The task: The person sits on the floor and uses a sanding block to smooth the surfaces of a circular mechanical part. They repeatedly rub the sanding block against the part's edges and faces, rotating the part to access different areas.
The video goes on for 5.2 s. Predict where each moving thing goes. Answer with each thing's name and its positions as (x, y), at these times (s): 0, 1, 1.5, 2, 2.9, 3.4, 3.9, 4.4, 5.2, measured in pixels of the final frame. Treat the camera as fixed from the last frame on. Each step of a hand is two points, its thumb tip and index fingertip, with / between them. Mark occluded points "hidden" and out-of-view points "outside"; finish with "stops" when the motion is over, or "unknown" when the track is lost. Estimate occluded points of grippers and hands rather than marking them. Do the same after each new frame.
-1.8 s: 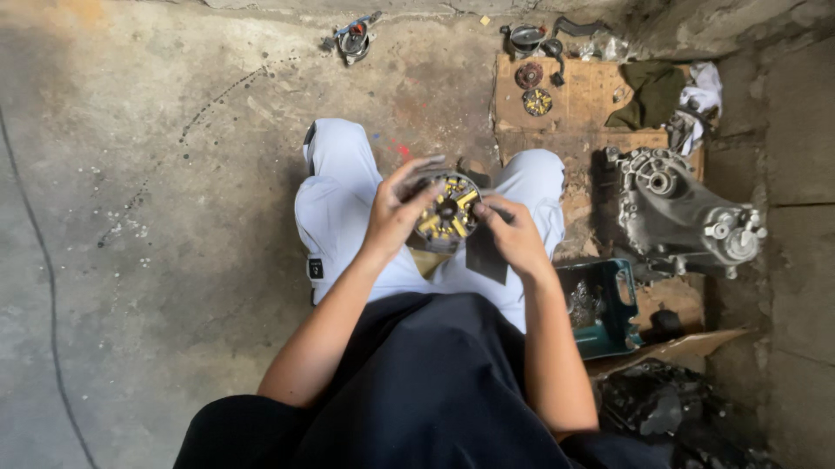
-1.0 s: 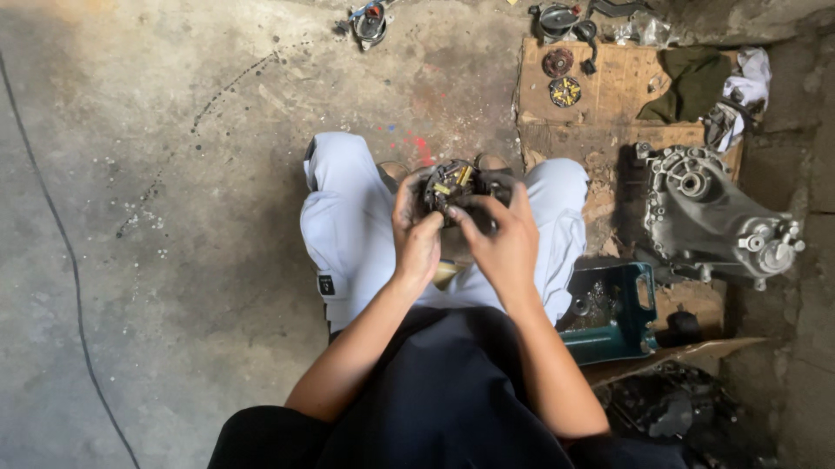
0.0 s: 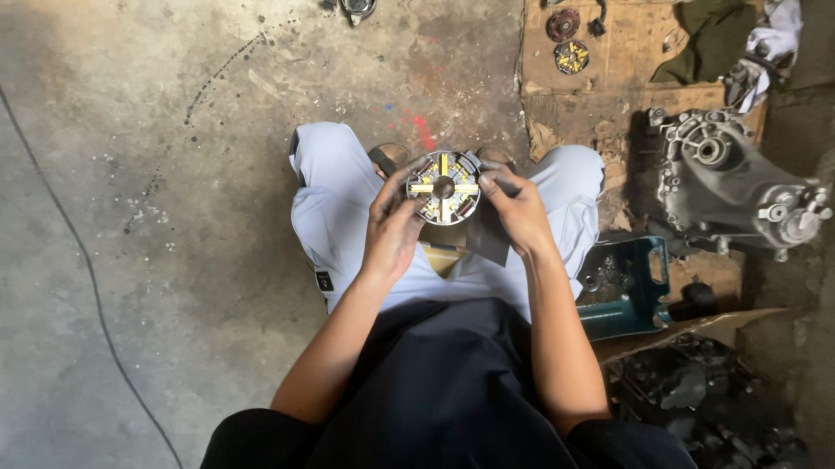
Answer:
round motor brush holder with brass parts: (444, 188) (448, 191) (461, 201) (473, 194) (465, 203) (458, 191) (448, 184) (443, 180) (446, 199)
gray folded sandpaper: (487, 236) (490, 201) (493, 202) (508, 201) (508, 255) (535, 218) (521, 194) (509, 178) (495, 160)
left hand: (421, 200)/(422, 161) (433, 211)/(427, 162) (453, 212)/(448, 167) (458, 216)/(454, 167) (459, 231)/(445, 166) (452, 214)/(434, 162) (464, 201)/(437, 162) (460, 198)/(436, 167) (447, 206)/(438, 162)
right hand: (477, 176)/(470, 179) (452, 225)/(457, 201) (476, 218)/(470, 200) (482, 216)/(475, 199) (498, 197)/(487, 200) (554, 196)/(551, 157) (540, 183)/(539, 171) (490, 195)/(488, 196) (490, 171)/(484, 173)

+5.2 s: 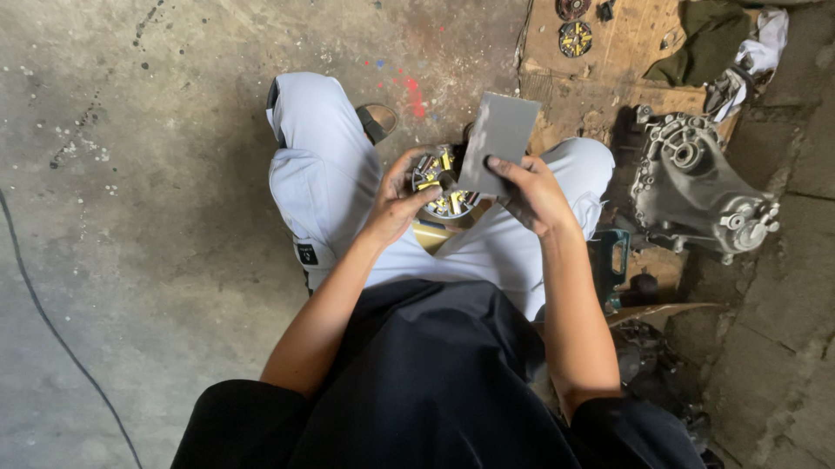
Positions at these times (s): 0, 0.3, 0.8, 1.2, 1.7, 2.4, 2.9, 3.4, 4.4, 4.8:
round motor brush holder with brass parts: (446, 181) (451, 189) (458, 197) (459, 200) (459, 202) (462, 202) (461, 181) (468, 192) (483, 189) (486, 182)
gray folded sandpaper: (500, 145) (504, 147) (513, 158) (513, 163) (512, 164) (544, 164) (529, 210) (541, 177) (555, 187) (581, 191)
left hand: (447, 189)/(442, 140) (454, 199)/(452, 150) (451, 201)/(448, 161) (454, 210)/(451, 173) (453, 207)/(446, 172) (460, 215)/(446, 188) (464, 204)/(450, 194) (472, 224)/(462, 198) (457, 218)/(457, 199) (461, 202)/(460, 183)
right hand: (493, 155)/(486, 157) (500, 159)/(491, 161) (509, 173)/(501, 175) (510, 176)/(499, 179) (509, 178)/(498, 180) (526, 183)/(518, 187) (495, 208)/(506, 197) (522, 191)/(520, 180) (532, 205)/(528, 190) (540, 202)/(548, 194)

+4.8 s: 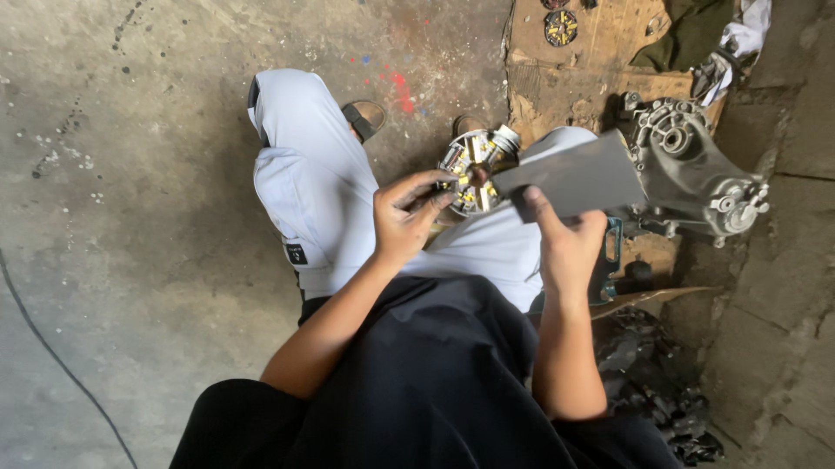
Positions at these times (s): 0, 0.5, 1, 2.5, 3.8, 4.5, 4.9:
round motor brush holder with brass parts: (476, 173) (470, 153) (469, 154) (472, 148) (477, 167) (479, 163) (489, 141)
gray folded sandpaper: (571, 179) (520, 208) (533, 174) (486, 188) (511, 196) (534, 184) (504, 180)
left hand: (452, 195)/(450, 176) (461, 188)/(452, 174) (456, 181)/(448, 163) (450, 178)/(445, 160) (452, 185)/(448, 166) (454, 192)/(458, 171) (468, 179)/(473, 169)
right hand: (531, 192)/(539, 183) (484, 198)/(495, 185) (516, 181)/(518, 176) (481, 192)/(478, 171) (520, 184)/(514, 178) (536, 190)/(536, 179) (500, 195)/(507, 181)

